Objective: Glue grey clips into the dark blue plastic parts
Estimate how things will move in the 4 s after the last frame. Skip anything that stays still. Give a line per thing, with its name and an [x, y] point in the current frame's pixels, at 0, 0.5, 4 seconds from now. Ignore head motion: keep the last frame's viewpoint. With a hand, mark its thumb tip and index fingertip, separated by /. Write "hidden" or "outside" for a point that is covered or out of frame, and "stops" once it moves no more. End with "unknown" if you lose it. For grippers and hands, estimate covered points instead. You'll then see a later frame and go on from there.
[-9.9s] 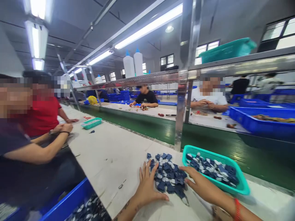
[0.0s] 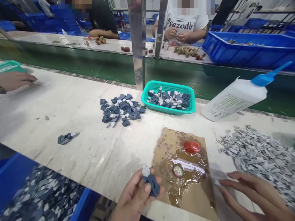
dark blue plastic part with grey tip: [150, 180] [146, 186] [73, 137]
small grey clip: [217, 183] [193, 166] hidden
left hand: [153, 184]/[152, 171] [148, 188]/[151, 175] [129, 122]/[127, 121]
right hand: [223, 191]/[219, 182] [193, 169]/[192, 166] [240, 207]/[236, 193]

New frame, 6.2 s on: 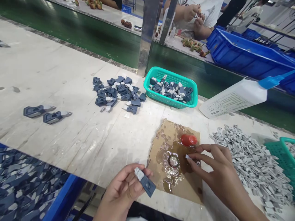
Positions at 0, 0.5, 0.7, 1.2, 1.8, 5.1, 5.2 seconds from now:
dark blue plastic part with grey tip: [145, 182] [156, 185] [161, 185] [167, 186] [167, 209] [59, 112] [59, 112]
small grey clip: [188, 157] [191, 155] [192, 156] [179, 190] hidden hidden hidden
left hand: [144, 178]/[143, 167] [156, 182]/[154, 171] [161, 183]/[160, 170] [170, 187]/[170, 177] [173, 209]/[180, 204] unknown
right hand: [194, 158]/[191, 157] [197, 158]/[196, 156] [197, 158]/[196, 155] [186, 196]/[185, 190] [174, 204]/[177, 200] [224, 186]/[220, 181] [224, 188]/[221, 184]

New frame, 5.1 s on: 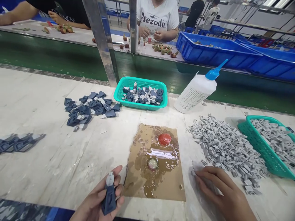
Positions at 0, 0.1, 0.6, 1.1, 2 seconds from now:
dark blue plastic part with grey tip: hidden hidden [118, 198] [120, 198] [125, 198]
small grey clip: [194, 173] [194, 173] [194, 176] [165, 161] [168, 157]
right hand: [201, 179]/[198, 174] [201, 180]/[198, 177] [199, 184]/[197, 176] [169, 159]/[169, 160] [170, 158]/[170, 158]

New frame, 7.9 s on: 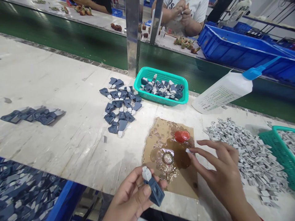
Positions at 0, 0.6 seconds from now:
dark blue plastic part with grey tip: [153, 186] [163, 183]
small grey clip: [188, 150] [189, 170]
left hand: [152, 182]/[152, 170] [163, 183]/[161, 173]
right hand: [194, 153]/[193, 151] [195, 172]/[192, 169]

